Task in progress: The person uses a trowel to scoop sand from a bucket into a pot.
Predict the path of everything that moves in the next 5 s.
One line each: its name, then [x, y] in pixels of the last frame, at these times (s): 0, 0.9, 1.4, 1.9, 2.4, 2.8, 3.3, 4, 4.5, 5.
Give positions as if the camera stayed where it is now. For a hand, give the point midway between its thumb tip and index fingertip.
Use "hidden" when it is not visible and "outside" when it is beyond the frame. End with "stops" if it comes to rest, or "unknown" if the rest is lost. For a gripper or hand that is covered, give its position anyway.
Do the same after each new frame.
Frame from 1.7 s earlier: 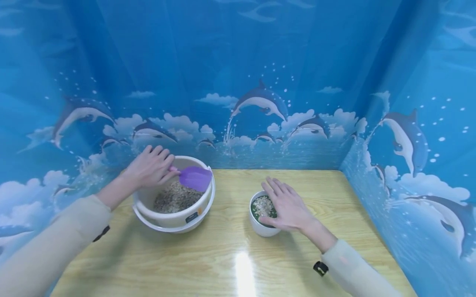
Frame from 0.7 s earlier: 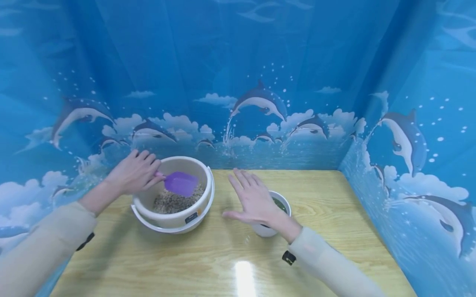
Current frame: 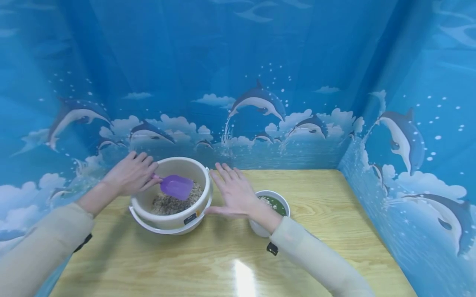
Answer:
left hand: [154, 176] [153, 177] [155, 175] [156, 172] [157, 171] [161, 170] [160, 170] [159, 169] [161, 170] [163, 172]

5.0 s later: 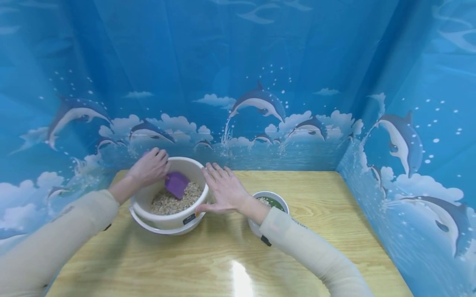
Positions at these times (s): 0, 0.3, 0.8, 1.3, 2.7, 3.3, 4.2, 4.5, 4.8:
purple plastic trowel with pink handle: [176, 183] [176, 184] [179, 185] [179, 185] [181, 191] [181, 192] [183, 196] stops
left hand: [163, 171] [164, 172] [167, 173] [167, 173] [171, 180] [171, 181] [171, 185] stops

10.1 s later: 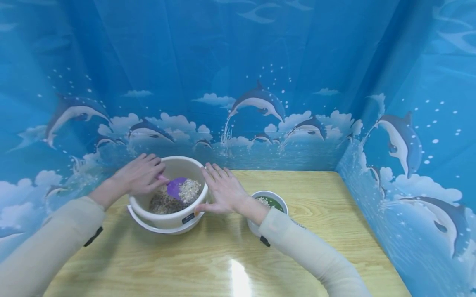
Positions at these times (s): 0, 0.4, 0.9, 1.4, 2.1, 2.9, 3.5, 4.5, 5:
purple plastic trowel with pink handle: [180, 189] [178, 188] [178, 186] [179, 185] [182, 184] [189, 183] [198, 185] [212, 186] [222, 187]
left hand: [162, 179] [160, 178] [160, 177] [161, 174] [164, 175] [171, 175] [180, 175] [196, 176] [206, 176]

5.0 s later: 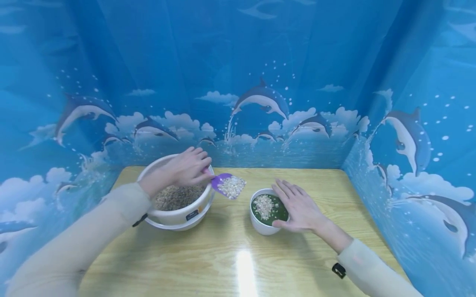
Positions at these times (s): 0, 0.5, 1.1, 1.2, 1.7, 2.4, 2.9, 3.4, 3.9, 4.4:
purple plastic trowel with pink handle: [225, 185] [237, 187] [240, 191] [241, 191] [248, 194] [256, 196] [261, 197] [263, 198] [263, 201] [264, 203]
left hand: [209, 174] [220, 176] [224, 178] [225, 178] [233, 179] [244, 180] [250, 180] [250, 183] [252, 184] [254, 188]

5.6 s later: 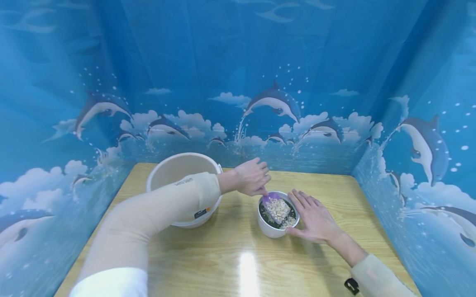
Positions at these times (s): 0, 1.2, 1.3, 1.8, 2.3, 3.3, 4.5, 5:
purple plastic trowel with pink handle: [274, 205] [267, 203] [267, 202] [266, 201] [264, 198] [262, 193] [265, 189] [265, 190]
left hand: [265, 188] [259, 186] [259, 185] [259, 184] [259, 183] [257, 177] [258, 173] [254, 174]

